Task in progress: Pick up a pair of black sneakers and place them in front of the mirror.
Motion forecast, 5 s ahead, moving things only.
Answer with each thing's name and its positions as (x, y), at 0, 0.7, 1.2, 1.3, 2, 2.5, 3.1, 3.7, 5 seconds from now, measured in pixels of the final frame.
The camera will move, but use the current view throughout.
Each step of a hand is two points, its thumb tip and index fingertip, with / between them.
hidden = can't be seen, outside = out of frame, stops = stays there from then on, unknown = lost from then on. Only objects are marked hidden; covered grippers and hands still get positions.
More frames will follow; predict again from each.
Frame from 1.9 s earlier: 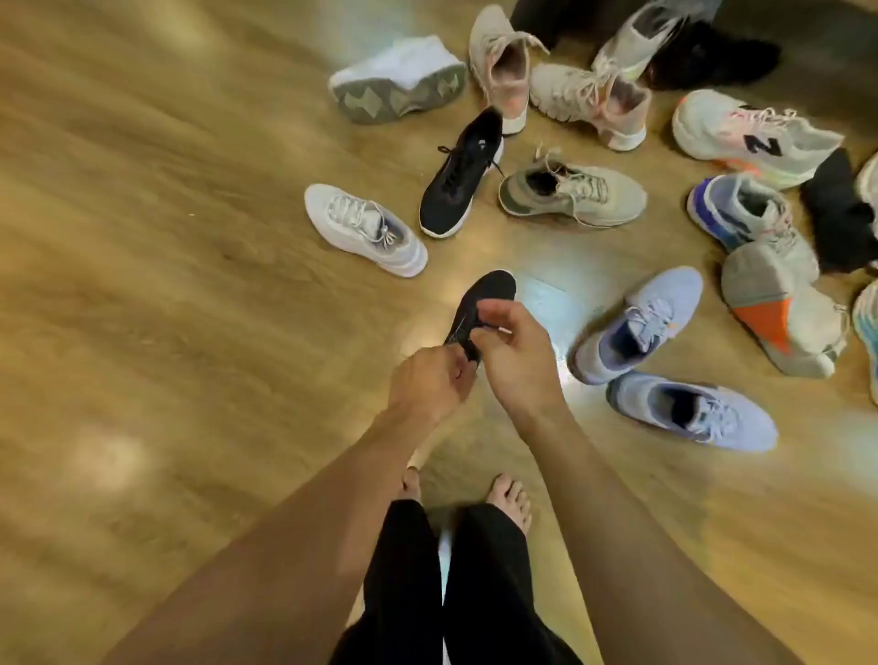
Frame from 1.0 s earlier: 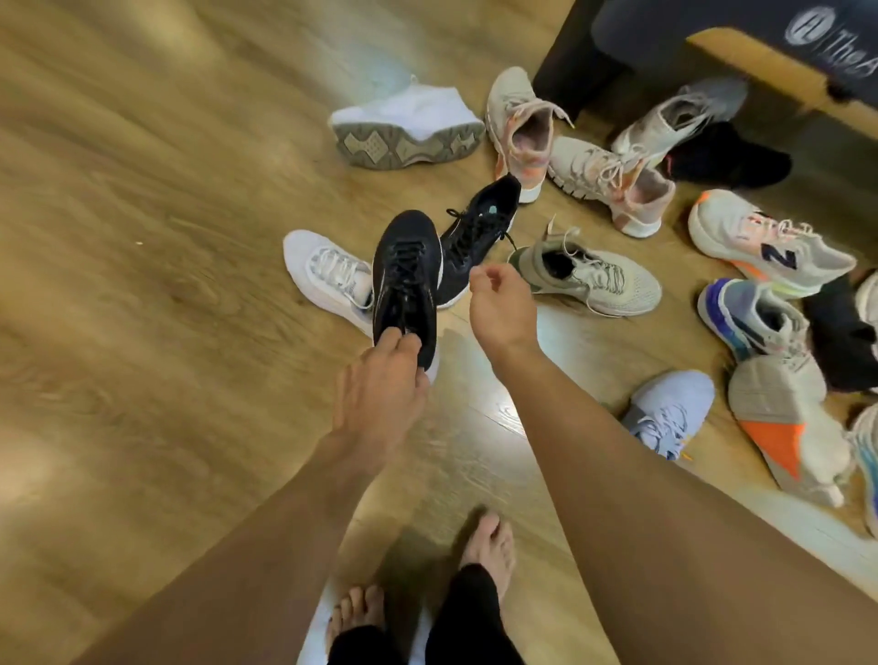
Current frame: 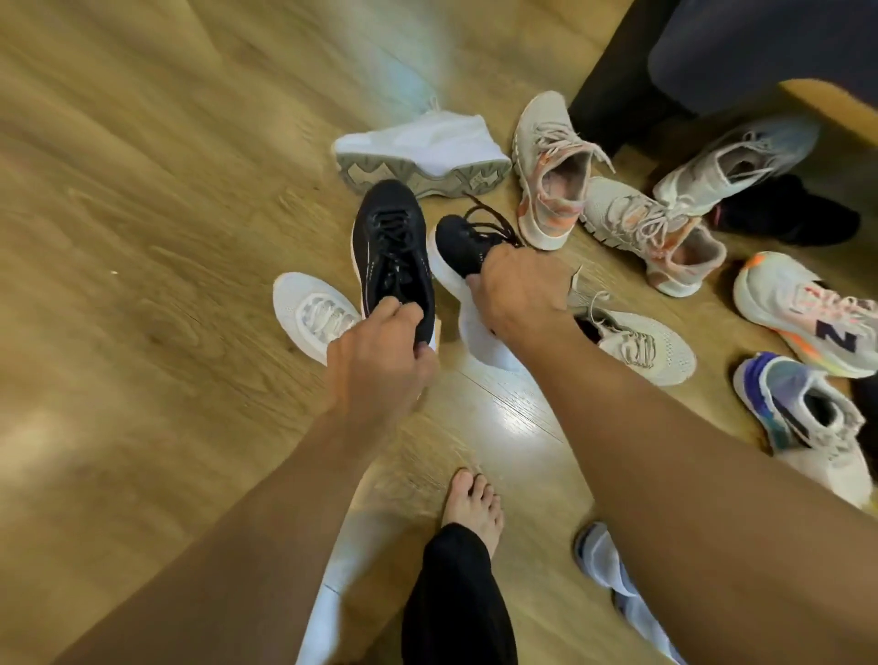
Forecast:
black sneaker with white sole: (392, 258) (441, 460) outside hidden hidden hidden hidden hidden hidden
black sneaker with white sole: (468, 261) (478, 549) hidden hidden hidden hidden hidden hidden hidden
left hand: (418, 339)/(409, 325) (440, 579)/(455, 559) unknown
right hand: (485, 268)/(492, 263) (475, 588)/(476, 558) unknown

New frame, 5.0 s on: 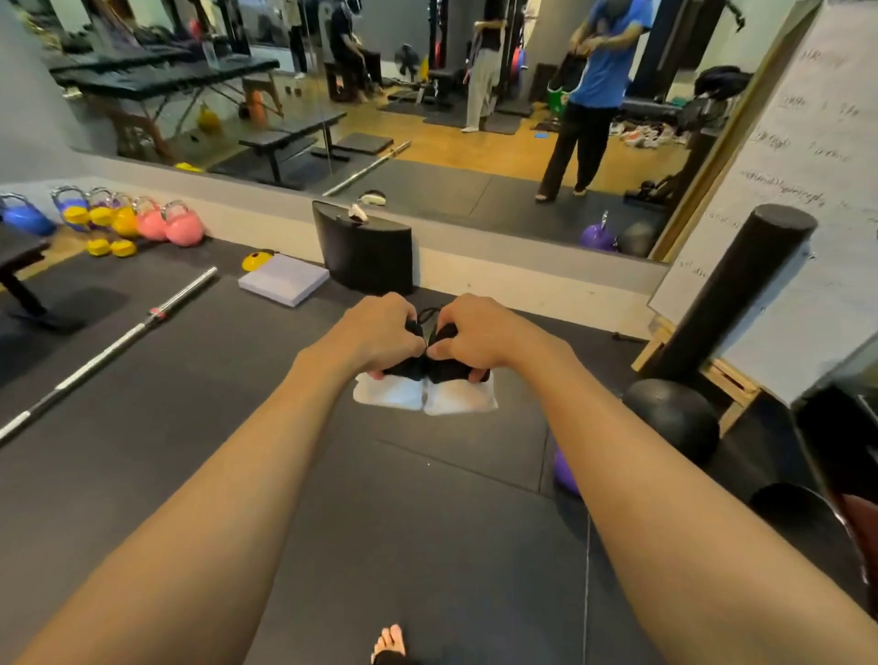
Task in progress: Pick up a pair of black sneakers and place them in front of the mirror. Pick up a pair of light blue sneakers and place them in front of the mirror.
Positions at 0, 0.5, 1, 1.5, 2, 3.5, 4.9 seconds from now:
black sneaker with white sole: (394, 377) (409, 234) (407, 211) (413, 239) (418, 289) (392, 192) hidden
black sneaker with white sole: (457, 378) (438, 236) (422, 217) (429, 245) (429, 292) (400, 193) hidden
left hand: (418, 342)/(413, 342) (420, 216)/(417, 214) (406, 207)/(407, 200) (407, 242)/(409, 239) (411, 295)/(413, 291) (384, 156)/(382, 161) outside
right hand: (427, 349)/(436, 342) (433, 230)/(431, 224) (420, 211)/(421, 208) (424, 244)/(423, 247) (422, 297)/(421, 296) (389, 167)/(389, 163) outside

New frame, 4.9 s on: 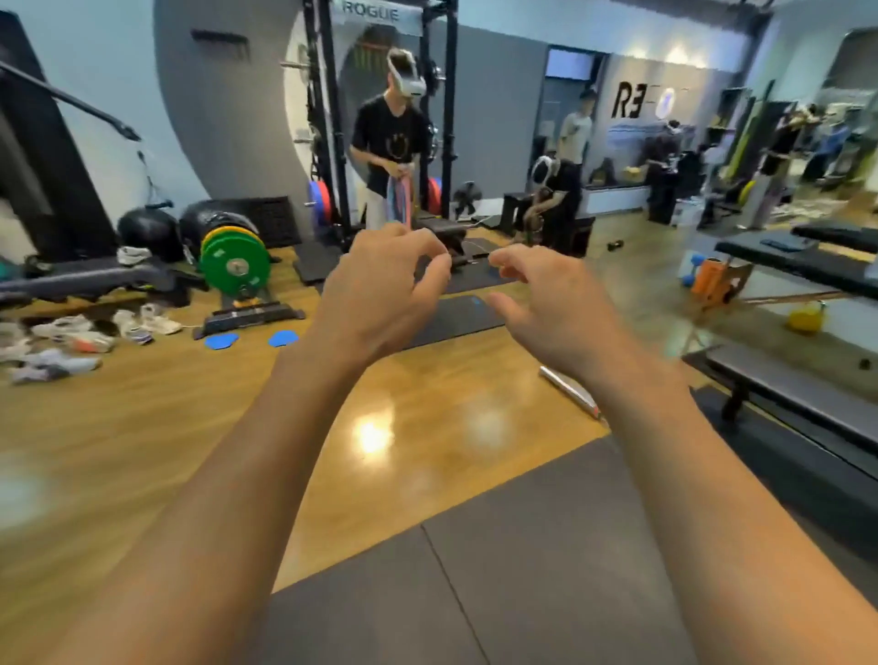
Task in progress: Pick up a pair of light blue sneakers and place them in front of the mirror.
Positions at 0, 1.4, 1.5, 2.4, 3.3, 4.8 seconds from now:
left hand: (444, 248)/(447, 249) (10, 188)/(17, 188) outside outside outside outside
right hand: (487, 290)/(487, 253) (65, 190)/(58, 182) (48, 186)/(41, 181) outside outside outside/(2, 366)

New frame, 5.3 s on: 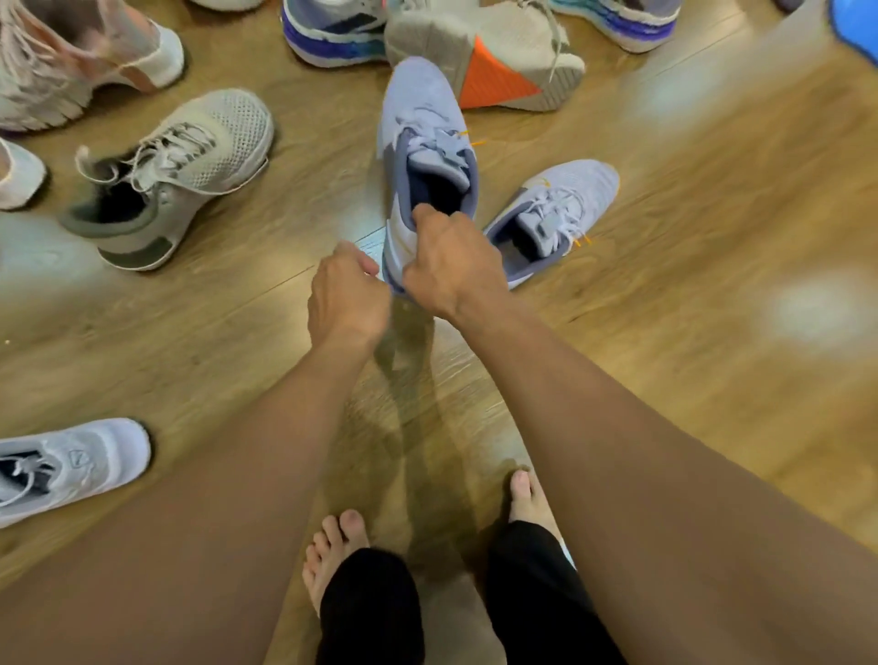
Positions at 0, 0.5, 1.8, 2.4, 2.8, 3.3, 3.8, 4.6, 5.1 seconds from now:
light blue sneaker: (427, 162) (650, 169) hidden hidden hidden hidden hidden hidden hidden
light blue sneaker: (549, 219) (529, 227) hidden hidden hidden hidden hidden hidden hidden
left hand: (356, 284)/(370, 264) (483, 288)/(501, 262) unknown
right hand: (413, 258)/(420, 238) (607, 254)/(628, 223) unknown

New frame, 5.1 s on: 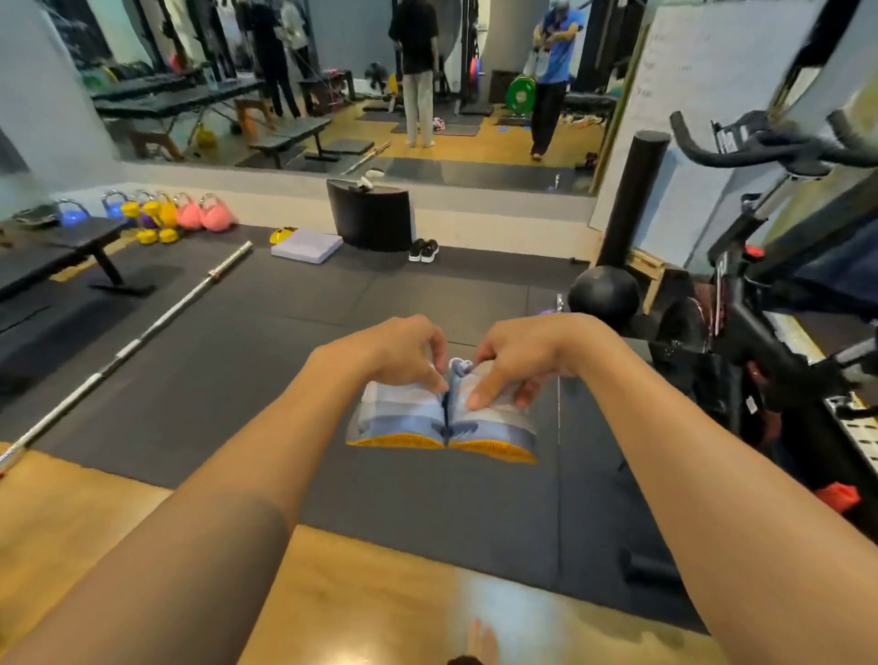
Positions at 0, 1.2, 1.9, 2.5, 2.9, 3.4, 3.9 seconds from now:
light blue sneaker: (491, 415) (462, 181) (462, 176) (463, 216) (461, 245) (460, 256) (460, 258)
light blue sneaker: (399, 411) (433, 181) (445, 175) (447, 211) (447, 242) (445, 253) (445, 254)
left hand: (448, 390)/(443, 373) (438, 171)/(441, 163) (445, 164)/(445, 164) (447, 200)/(446, 200) (445, 237)/(445, 235) (443, 252)/(443, 250) (440, 252)/(442, 253)
right hand: (468, 406)/(471, 391) (454, 168)/(458, 166) (456, 159)/(457, 160) (456, 200)/(457, 202) (453, 235)/(455, 234) (453, 252)/(453, 249) (450, 255)/(451, 254)

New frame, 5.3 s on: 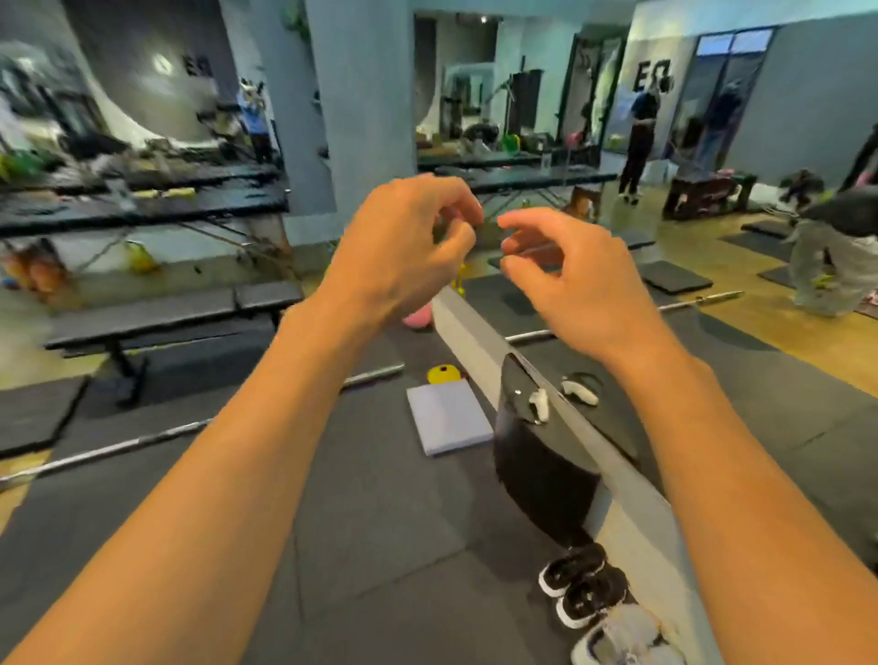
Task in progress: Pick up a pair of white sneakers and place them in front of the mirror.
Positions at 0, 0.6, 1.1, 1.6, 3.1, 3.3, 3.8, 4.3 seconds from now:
left hand: (459, 224)/(484, 224) outside unknown
right hand: (507, 260)/(497, 222) outside unknown

